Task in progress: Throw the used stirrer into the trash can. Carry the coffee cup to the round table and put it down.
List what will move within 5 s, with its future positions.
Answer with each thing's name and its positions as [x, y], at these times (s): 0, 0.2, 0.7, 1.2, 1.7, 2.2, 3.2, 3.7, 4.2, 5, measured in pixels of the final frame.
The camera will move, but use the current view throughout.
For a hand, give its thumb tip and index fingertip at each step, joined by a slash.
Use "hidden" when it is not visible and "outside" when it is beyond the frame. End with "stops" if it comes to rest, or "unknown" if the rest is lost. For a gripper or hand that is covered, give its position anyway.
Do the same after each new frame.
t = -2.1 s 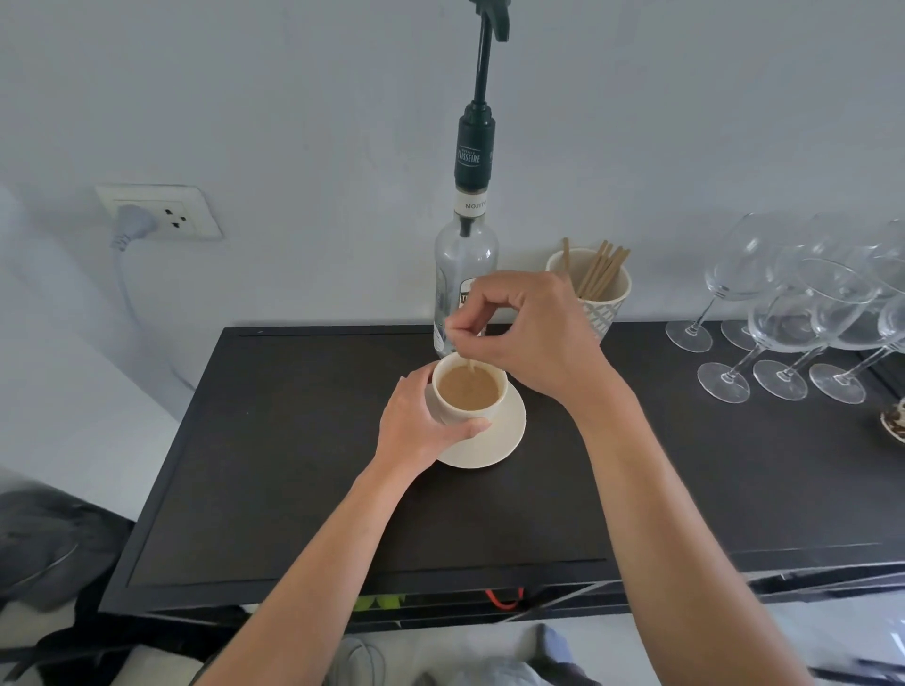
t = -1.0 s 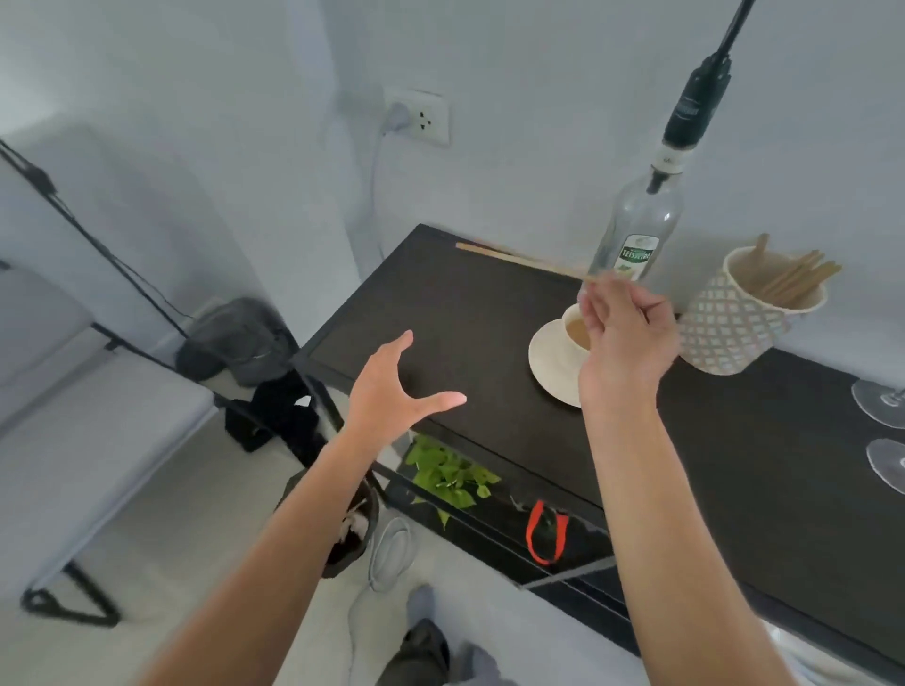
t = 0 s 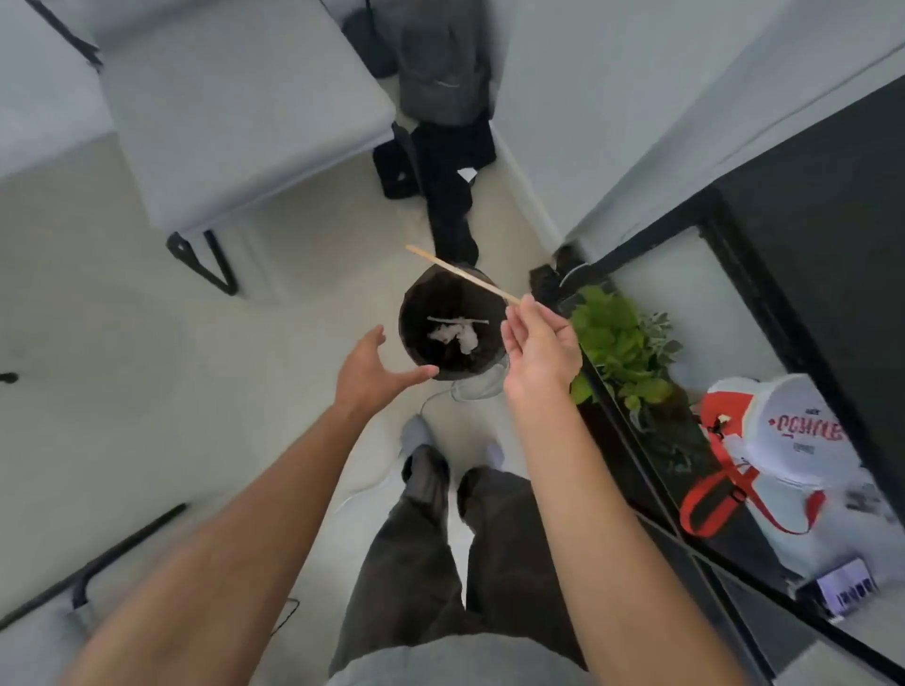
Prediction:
wooden stirrer stick: [465, 274] [464, 329] [458, 354] [444, 357] [444, 357] [444, 357] hidden hidden hidden hidden
left hand: [438, 367]/[380, 328] [425, 372]/[386, 361] [422, 349]/[402, 355] [415, 362]/[412, 361] [414, 360]/[407, 351] [417, 267]/[407, 257] outside outside outside outside
right hand: [517, 302]/[527, 309] [501, 344]/[507, 348] [477, 355]/[481, 354] [448, 373]/[452, 369] [453, 351]/[454, 352] [468, 268]/[458, 280] unknown

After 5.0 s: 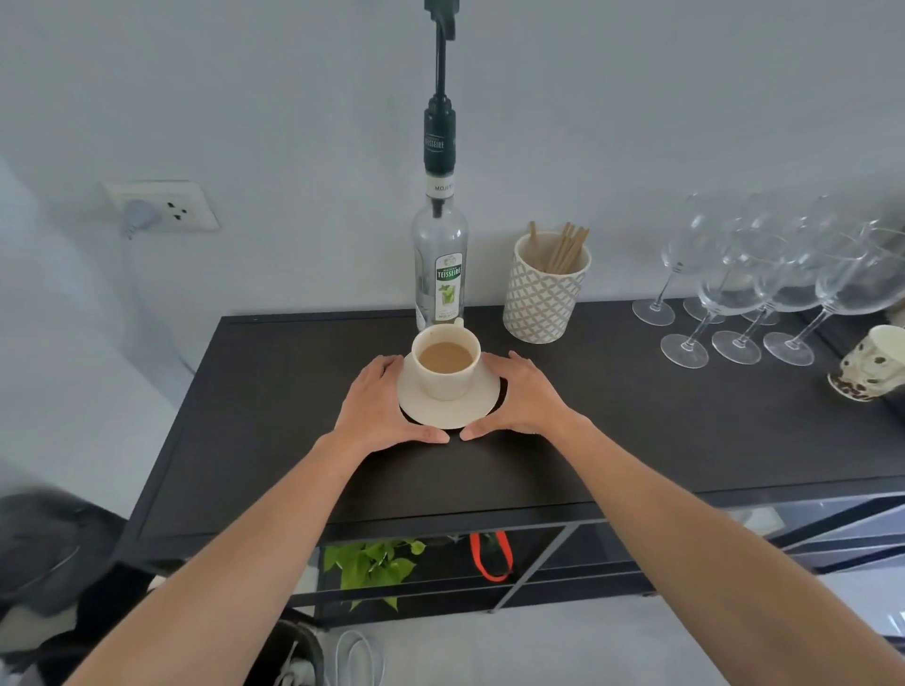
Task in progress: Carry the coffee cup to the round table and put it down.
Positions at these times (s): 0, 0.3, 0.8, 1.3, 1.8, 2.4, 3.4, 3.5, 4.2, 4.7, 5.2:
white coffee cup: [445, 362] [446, 367] [445, 386] [441, 396] [405, 386] [114, 462] hidden hidden hidden hidden hidden
white saucer: [448, 389] [448, 394] [447, 415] [444, 426] [412, 418] [155, 495] hidden hidden hidden hidden hidden
left hand: [451, 437]/[414, 363] [451, 440]/[416, 366] [449, 460]/[411, 377] [450, 470]/[419, 398] [424, 466]/[387, 389] [178, 565]/[94, 476] unknown
right hand: [461, 435]/[474, 356] [464, 439]/[476, 356] [465, 458]/[479, 371] [467, 470]/[477, 381] [442, 465]/[445, 373] [205, 546]/[187, 416] unknown

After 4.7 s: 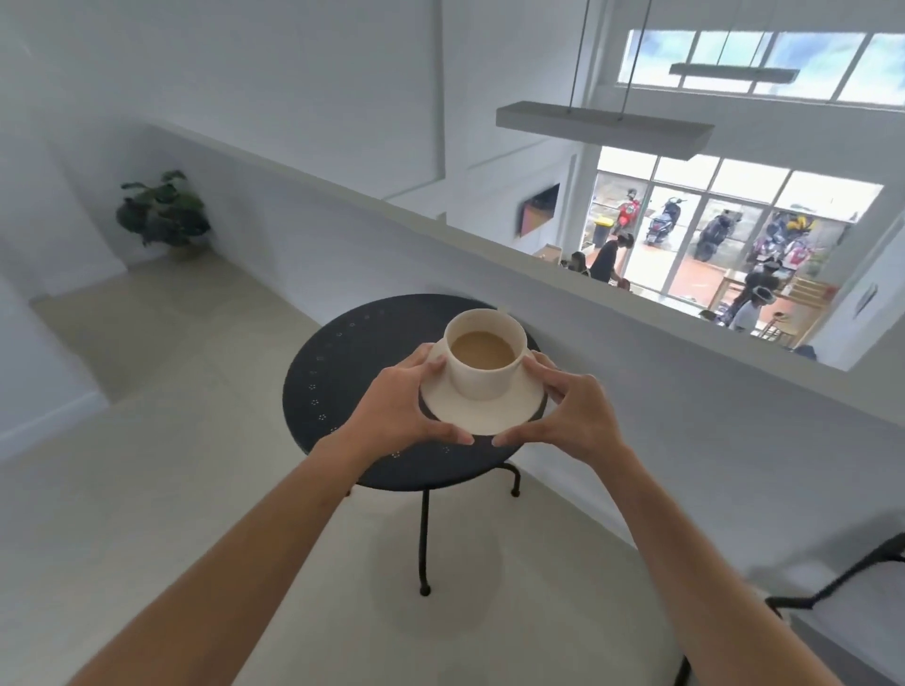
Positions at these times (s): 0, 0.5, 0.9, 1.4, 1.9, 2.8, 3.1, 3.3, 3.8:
white coffee cup: [484, 354] [417, 259] [412, 234] [400, 248] [399, 300] [413, 342] stops
white saucer: [482, 386] [419, 285] [411, 256] [396, 267] [395, 316] [409, 355] stops
left hand: [479, 437]/[463, 354] [415, 317]/[406, 264] [406, 280]/[403, 238] [378, 286]/[395, 253] [372, 331]/[396, 299] [390, 370]/[409, 327] [395, 370]/[413, 329] stops
right hand: [493, 439]/[521, 355] [425, 315]/[452, 271] [414, 286]/[438, 242] [381, 285]/[428, 262] [382, 340]/[422, 313] [394, 373]/[445, 346] [399, 375]/[449, 350] stops

